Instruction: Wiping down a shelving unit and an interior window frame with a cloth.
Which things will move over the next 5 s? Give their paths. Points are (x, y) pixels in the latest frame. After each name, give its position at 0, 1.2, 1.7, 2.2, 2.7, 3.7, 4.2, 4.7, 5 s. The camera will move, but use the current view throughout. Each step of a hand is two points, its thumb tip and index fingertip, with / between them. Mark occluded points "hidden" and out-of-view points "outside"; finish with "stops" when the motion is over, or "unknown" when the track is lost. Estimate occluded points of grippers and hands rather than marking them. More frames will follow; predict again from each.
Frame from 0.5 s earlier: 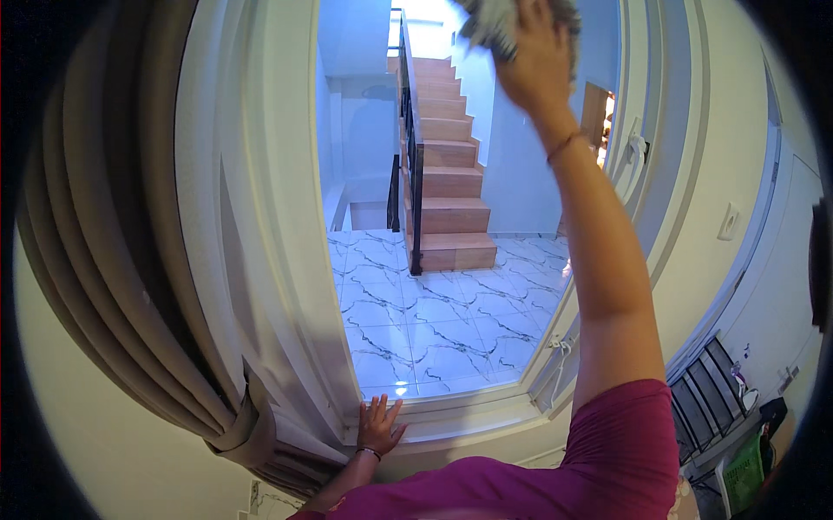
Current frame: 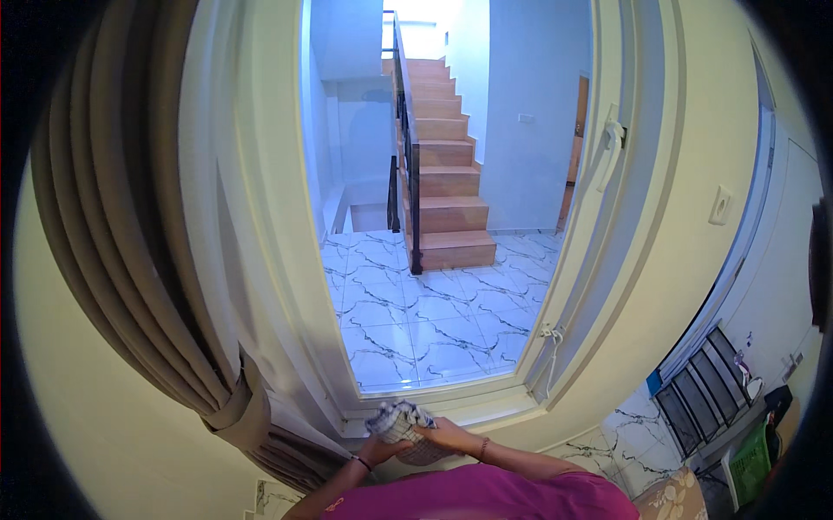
gray and white striped cloth: (405, 428) (505, 68) (476, 21) (537, 41) (371, 2) (358, 334) (375, 376) (410, 423) (415, 429)
left hand: (408, 435)/(398, 408) (496, 98)/(520, 66) (458, 31)/(481, 12) (544, 57)/(557, 22) (441, 9)/outside (364, 351)/(348, 334) (394, 386)/(380, 369) (420, 438)/(414, 422) (416, 442)/(413, 430)
right hand: (418, 431)/(413, 422) (456, 435)/(443, 418) (456, 434)/(446, 418) (456, 434)/(445, 419) (457, 433)/(446, 418) (461, 433)/(451, 417) (462, 433)/(452, 416) (465, 433)/(454, 414) (471, 423)/(456, 410)

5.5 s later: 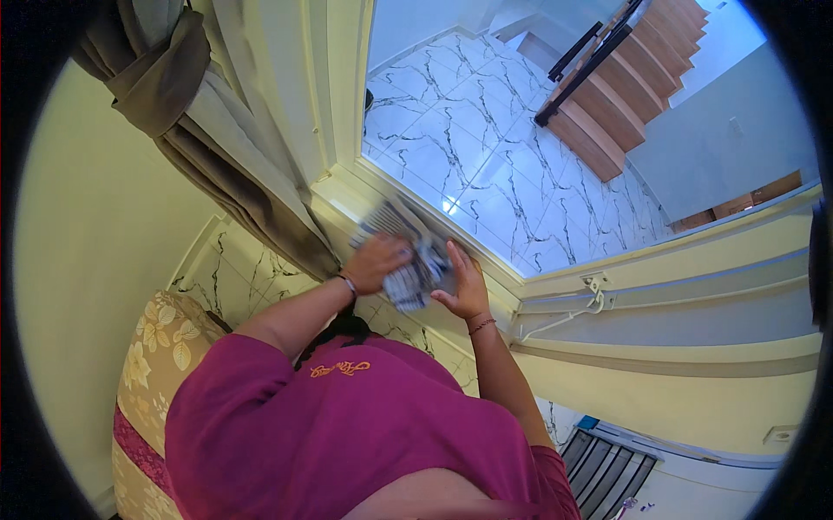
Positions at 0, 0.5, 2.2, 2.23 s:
gray and white striped cloth: (406, 255) (421, 270) (409, 257) (400, 251)
left hand: (395, 274)/(407, 259) (413, 289)/(426, 272) (403, 280)/(417, 264) (393, 270)/(407, 253)

